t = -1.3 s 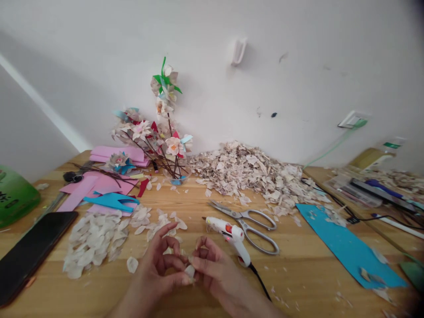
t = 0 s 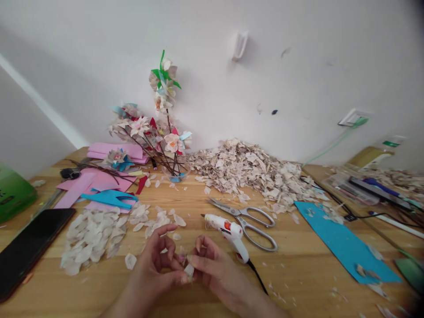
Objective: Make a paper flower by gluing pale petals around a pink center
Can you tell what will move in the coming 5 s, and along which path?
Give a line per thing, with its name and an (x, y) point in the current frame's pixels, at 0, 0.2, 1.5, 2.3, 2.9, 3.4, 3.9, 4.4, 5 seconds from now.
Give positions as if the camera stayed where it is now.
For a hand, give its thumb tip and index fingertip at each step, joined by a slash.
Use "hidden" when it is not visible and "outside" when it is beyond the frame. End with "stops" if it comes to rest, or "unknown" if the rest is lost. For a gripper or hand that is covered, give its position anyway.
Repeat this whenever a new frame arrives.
pale petal: (189, 270) (189, 271) (189, 264) (188, 261) (186, 263) (185, 264) (184, 265) (181, 257) (181, 249)
left hand: (190, 273)/(175, 229) (188, 274)/(175, 228) (182, 261)/(176, 230) (183, 257)/(174, 228) (186, 263)/(175, 226) (178, 256)/(176, 227) (183, 262)/(173, 224) (180, 252)/(168, 217) (182, 246)/(171, 221)
right hand: (191, 261)/(200, 253) (191, 265)/(200, 254) (195, 260)/(205, 251) (194, 256)/(211, 247) (192, 261)/(211, 252) (190, 260)/(211, 251) (191, 263)/(210, 251) (224, 248)/(240, 241) (224, 242)/(227, 228)

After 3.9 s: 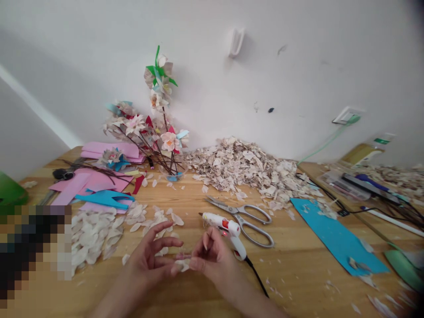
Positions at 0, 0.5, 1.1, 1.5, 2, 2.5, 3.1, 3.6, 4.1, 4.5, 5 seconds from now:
white hot glue gun: (225, 225) (225, 225) (224, 226) (225, 245) (225, 253) (223, 252) (224, 251) (224, 252) (224, 236) (227, 218) (229, 219)
pale petal: (182, 265) (179, 256) (178, 249) (174, 240) (175, 237) (173, 237) stops
left hand: (181, 262)/(171, 224) (178, 252)/(165, 216) (180, 246)/(169, 220) (173, 241)/(159, 227) (170, 238)/(154, 227) stops
right hand: (189, 263)/(208, 250) (222, 247)/(238, 239) (222, 241)/(224, 226) (215, 254)/(215, 251) (211, 265)/(209, 261) (209, 265)/(205, 258) (210, 264)/(204, 255) (209, 265)/(203, 255) (215, 245)/(210, 234) (222, 223)/(227, 217) (203, 265)/(192, 244)

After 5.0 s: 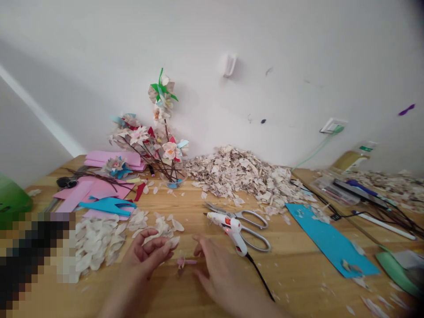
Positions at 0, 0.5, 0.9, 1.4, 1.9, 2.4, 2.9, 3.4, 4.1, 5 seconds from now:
paper flower with pink center: (182, 263) (196, 271) (201, 280) (201, 287) (199, 288) (199, 289) (200, 281) (200, 262) (196, 273) (196, 273)
pale petal: (174, 242) (176, 247) (189, 269) (189, 276) (191, 277) (191, 275) (191, 272) (192, 252) (188, 263) (189, 263)
left hand: (172, 244)/(156, 232) (174, 247)/(157, 224) (181, 266)/(164, 229) (185, 274)/(170, 232) (187, 276)/(171, 233) (185, 281)/(172, 233) (184, 276)/(177, 230) (186, 280)/(170, 229) (185, 266)/(157, 228) (183, 267)/(160, 228)
right hand: (203, 268)/(193, 248) (200, 265)/(205, 241) (203, 265)/(212, 251) (200, 268)/(209, 259) (199, 272)/(208, 262) (199, 272)/(209, 264) (200, 269)/(212, 261) (198, 265)/(216, 250) (190, 283)/(211, 253) (189, 281)/(210, 254)

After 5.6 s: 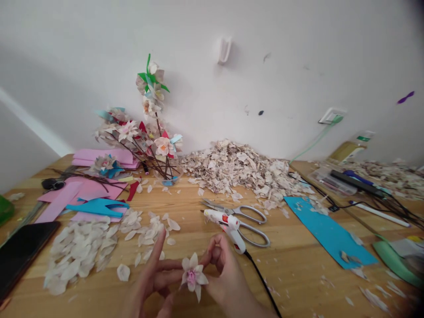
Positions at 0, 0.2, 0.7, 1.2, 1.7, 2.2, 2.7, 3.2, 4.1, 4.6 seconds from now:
left hand: (171, 283)/(159, 235) (172, 280)/(159, 235) (173, 282)/(162, 233) (178, 290)/(167, 232) (138, 224)/(132, 221) (134, 221)/(132, 214) (135, 222)/(139, 212) (155, 242)/(162, 222) (182, 257)/(182, 240) (184, 264)/(176, 240)
right hand: (185, 278)/(210, 255) (187, 273)/(211, 254) (185, 281)/(208, 252) (189, 276)/(209, 250) (200, 273)/(196, 263) (205, 268)/(189, 247) (210, 270)/(192, 244) (216, 265)/(200, 241) (194, 258)/(207, 233) (192, 259)/(205, 235)

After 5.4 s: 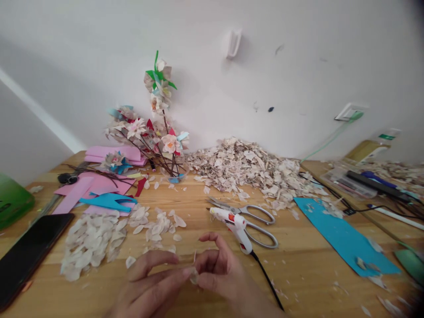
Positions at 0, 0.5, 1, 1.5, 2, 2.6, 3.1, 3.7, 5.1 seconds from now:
pale petal: (193, 276) (194, 276) (193, 274) (192, 278) (195, 262) (189, 253) (189, 256) stops
left hand: (173, 287)/(189, 271) (174, 273)/(183, 254) (174, 270)/(179, 247) (159, 276)/(178, 263) (179, 273)/(192, 253) (185, 253)/(179, 231) (189, 257)/(181, 230) (177, 242)/(183, 240) (185, 254)/(174, 240)
right hand: (196, 284)/(201, 244) (195, 284)/(203, 243) (195, 288)/(206, 247) (205, 278)/(208, 246) (200, 262)/(213, 240) (204, 259)/(210, 243) (197, 260)/(208, 243) (203, 272)/(195, 261) (211, 246)/(216, 240)

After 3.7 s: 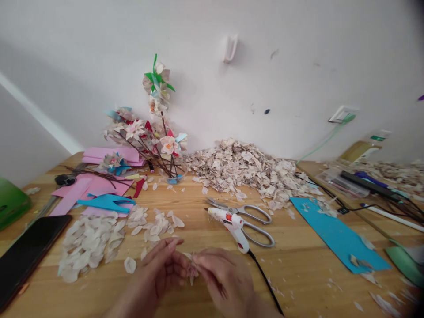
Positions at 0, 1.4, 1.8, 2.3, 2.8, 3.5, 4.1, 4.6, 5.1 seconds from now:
white hot glue gun: (229, 219) (229, 219) (229, 219) (225, 223) (227, 232) (220, 248) stops
pale petal: (188, 257) (186, 257) (178, 245) (174, 239) stops
left hand: (176, 242)/(181, 240) (184, 253)/(173, 240) (176, 240)/(164, 235) (170, 234)/(158, 231) (173, 234)/(160, 230) (173, 235)/(160, 231) stops
right hand: (201, 271)/(193, 260) (208, 246)/(214, 239) (243, 227)/(250, 204) (223, 233)/(223, 226) (218, 240)/(214, 233) (212, 257)/(212, 259) (213, 257)/(215, 259) (214, 257)/(220, 262) (215, 256)/(222, 262)

